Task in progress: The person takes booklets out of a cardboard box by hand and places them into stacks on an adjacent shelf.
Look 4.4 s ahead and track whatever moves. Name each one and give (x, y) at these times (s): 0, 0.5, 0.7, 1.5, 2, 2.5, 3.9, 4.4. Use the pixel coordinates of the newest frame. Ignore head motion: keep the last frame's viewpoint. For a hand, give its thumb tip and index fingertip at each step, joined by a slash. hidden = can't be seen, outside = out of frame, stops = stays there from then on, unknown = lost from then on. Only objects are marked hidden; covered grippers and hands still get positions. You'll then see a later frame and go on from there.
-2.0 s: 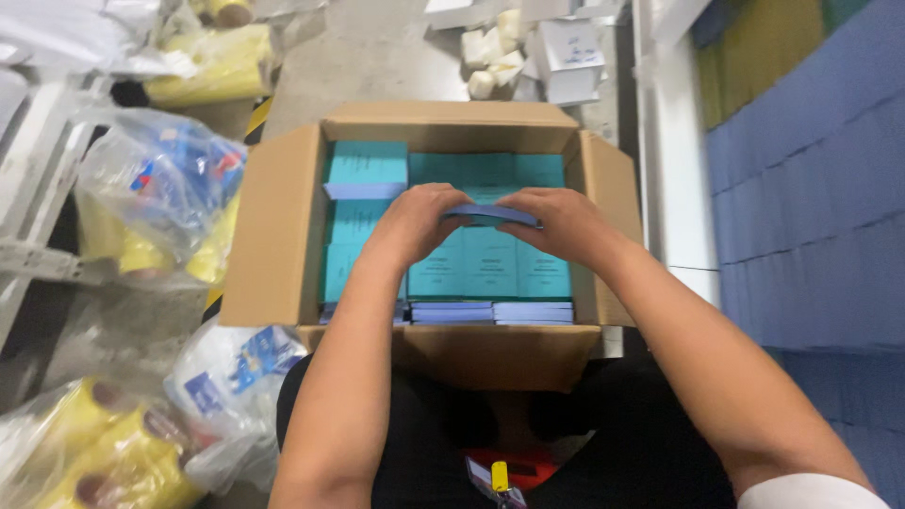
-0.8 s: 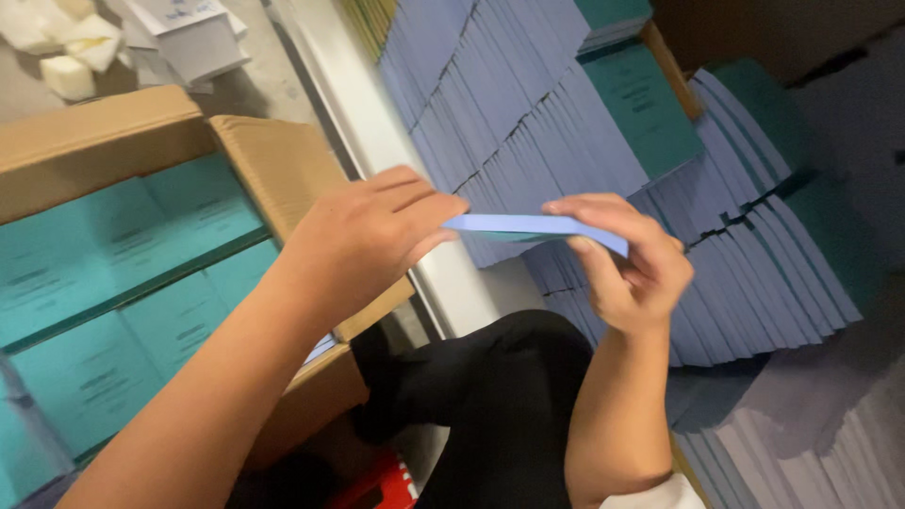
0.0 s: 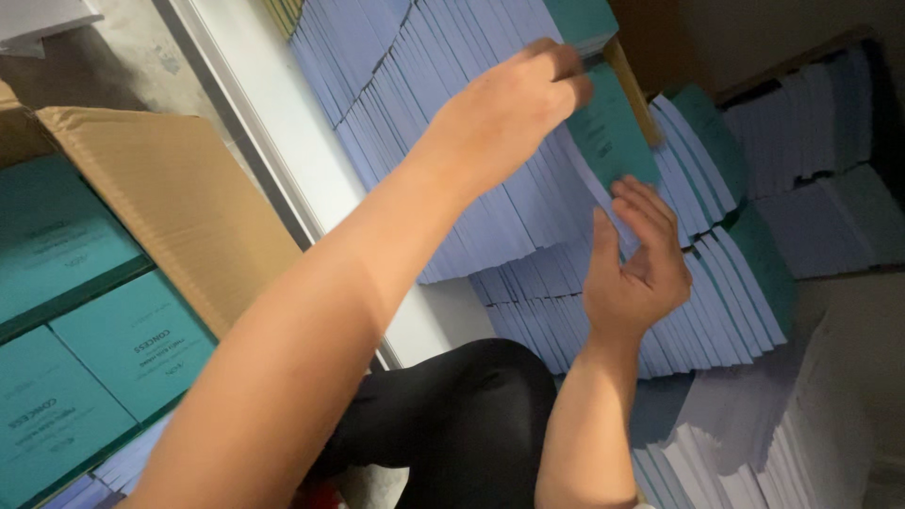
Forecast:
teal booklet bundle: (605, 139) (609, 112) (614, 116) (588, 132) stops
left hand: (551, 107)/(576, 94) (544, 133)/(568, 73) (538, 143)/(551, 69) (428, 221)/(447, 146) outside outside outside outside
right hand: (593, 209)/(608, 203) (580, 173)/(600, 150) (589, 172)/(615, 146) (538, 188)/(577, 166) (100, 391)/(48, 367) outside outside outside

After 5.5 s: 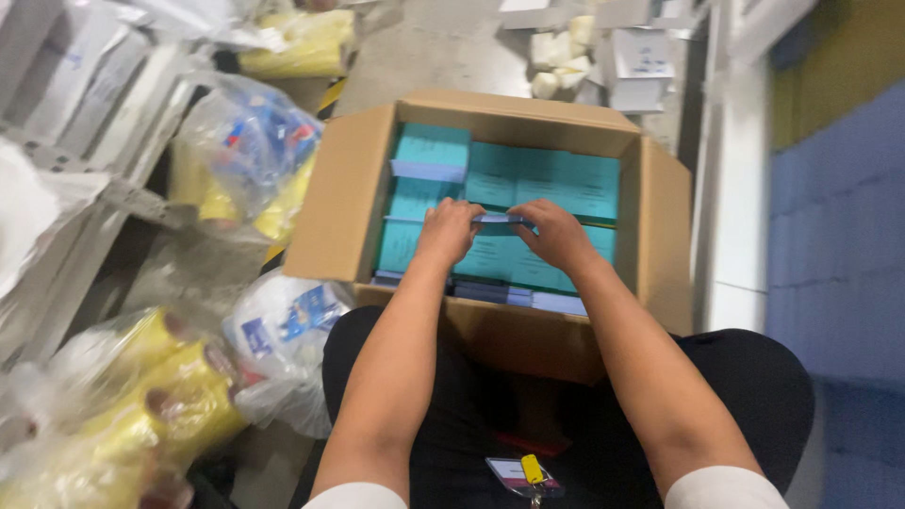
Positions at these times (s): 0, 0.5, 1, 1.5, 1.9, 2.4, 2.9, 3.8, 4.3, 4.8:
teal booklet bundle: (495, 221) (695, 243) outside outside outside outside outside outside hidden hidden
left hand: (477, 227)/(482, 216) (649, 241)/(659, 228) outside outside outside outside outside (678, 229)/(709, 209) (508, 215)/(521, 202) (423, 251)/(432, 224)
right hand: (514, 228)/(512, 212) (710, 250)/(710, 230) outside outside outside outside outside outside (556, 214)/(562, 207) (465, 246)/(466, 236)

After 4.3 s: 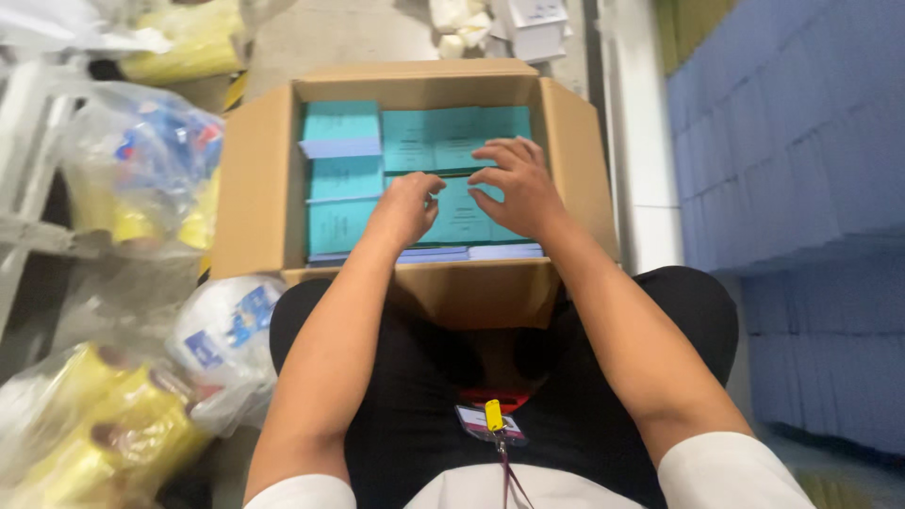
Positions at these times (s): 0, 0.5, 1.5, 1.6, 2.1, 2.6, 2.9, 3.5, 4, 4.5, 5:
teal booklet bundle with yellow edge: (339, 226) (339, 226) (339, 226) (339, 226) (348, 219) (350, 217) (357, 207) (366, 231) (355, 180) (492, 104) (851, 227)
left hand: (433, 199)/(443, 184) (364, 250)/(368, 220) (353, 261)/(348, 226) (353, 262)/(347, 225) (347, 261)/(343, 226) (342, 258)/(337, 214) (331, 241)/(321, 210) (336, 236)/(319, 225) (332, 181)/(323, 167) (445, 100)/(436, 80) (790, 187)/(794, 173)
right hand: (475, 190)/(477, 183) (404, 237)/(402, 227) (387, 253)/(380, 229) (384, 247)/(378, 219) (376, 218)/(386, 203) (370, 220)/(370, 217) (389, 201)/(382, 198) (396, 225)/(392, 219) (396, 180)/(396, 173) (518, 117)/(509, 104) (846, 242)/(844, 227)

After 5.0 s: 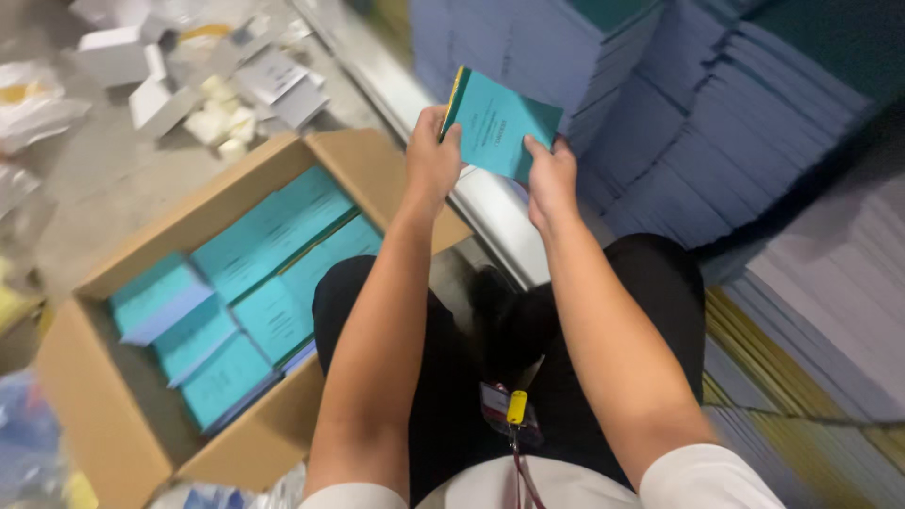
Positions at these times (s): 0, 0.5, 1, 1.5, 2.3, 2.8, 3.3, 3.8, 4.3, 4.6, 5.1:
teal booklet bundle with yellow edge: (501, 127) (567, 166) (614, 247) (611, 242) (613, 244) (595, 229) stops
left hand: (457, 120)/(455, 107) (531, 151)/(527, 137) (583, 214)/(579, 198) (572, 229)/(575, 220) (571, 233)/(574, 224) (563, 241)/(568, 224) (579, 251)/(582, 236) (526, 236)/(531, 228) (358, 257)/(349, 241) (258, 294)/(251, 281) (223, 306)/(202, 289)
right hand: (528, 132)/(527, 119) (606, 154)/(625, 151) (640, 239)/(663, 244) (628, 250)/(643, 254) (628, 262)/(635, 266) (579, 259)/(598, 245) (592, 250)/(592, 237) (529, 227)/(524, 215) (364, 240)/(350, 230) (280, 281)/(268, 273) (258, 296)/(246, 282)

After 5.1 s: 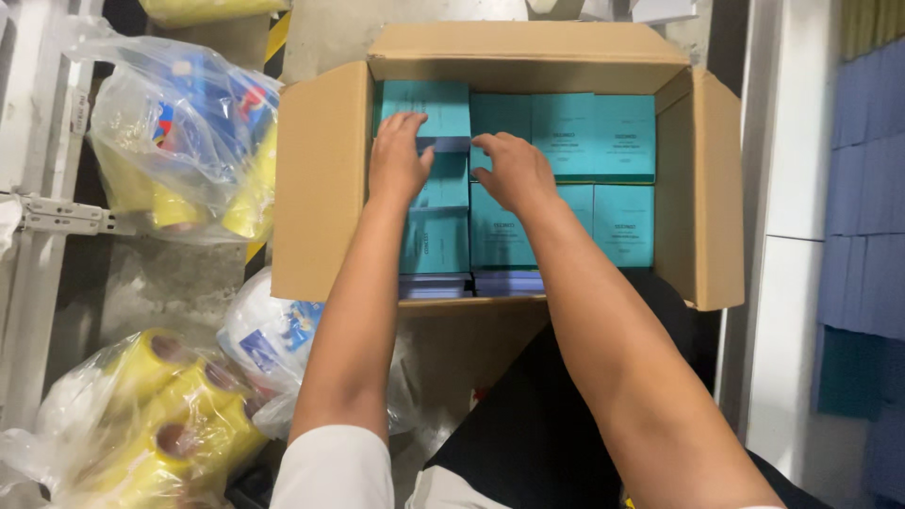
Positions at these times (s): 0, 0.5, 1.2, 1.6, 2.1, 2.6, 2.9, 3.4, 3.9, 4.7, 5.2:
teal booklet bundle: (427, 109) (427, 109) (427, 108) (429, 110) (445, 143) (592, 175) (877, 316) outside outside outside (885, 391)
left hand: (430, 150)/(424, 118) (435, 152)/(433, 114) (435, 139)/(434, 121) (436, 137)/(435, 123) (469, 159)/(469, 139) (559, 171)/(588, 153) (824, 292)/(861, 289) outside outside (845, 377)/(842, 378) (809, 368)/(807, 367)
right hand: (475, 172)/(473, 147) (477, 181)/(466, 133) (471, 188)/(462, 132) (468, 179)/(462, 120) (484, 146)/(482, 139) (620, 192)/(631, 177) (886, 350)/outside outside outside (846, 423)/(860, 428) (837, 414)/(854, 414)

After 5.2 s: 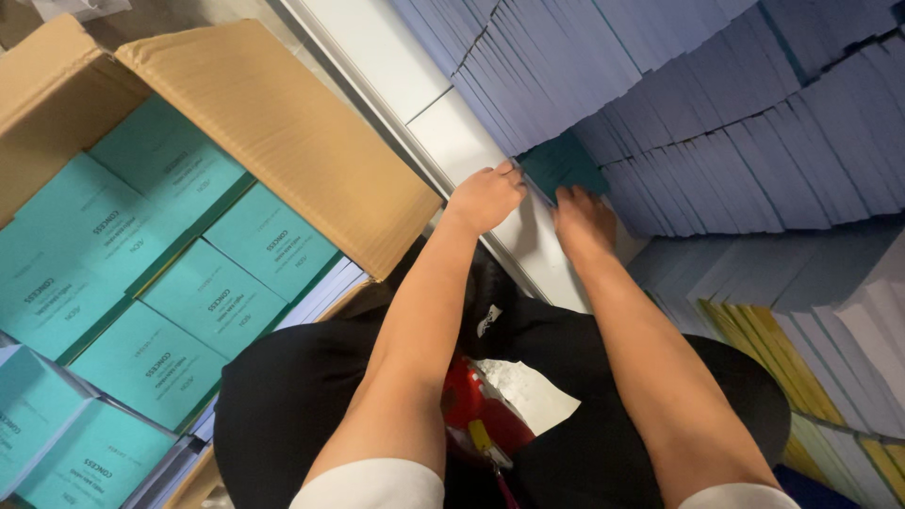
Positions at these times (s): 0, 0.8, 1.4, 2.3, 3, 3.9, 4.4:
teal booklet bundle: (560, 168) (527, 184) stops
teal booklet bundle: (31, 406) (31, 406) (31, 406) (31, 406) outside outside (344, 250)
left hand: (509, 199)/(510, 197) (483, 187)/(512, 166) (65, 377)/(56, 356) outside outside outside (312, 246)/(329, 218)
right hand: (553, 212)/(561, 201) (497, 213)/(500, 198) (192, 288)/(200, 276) outside outside outside (382, 257)/(357, 229)

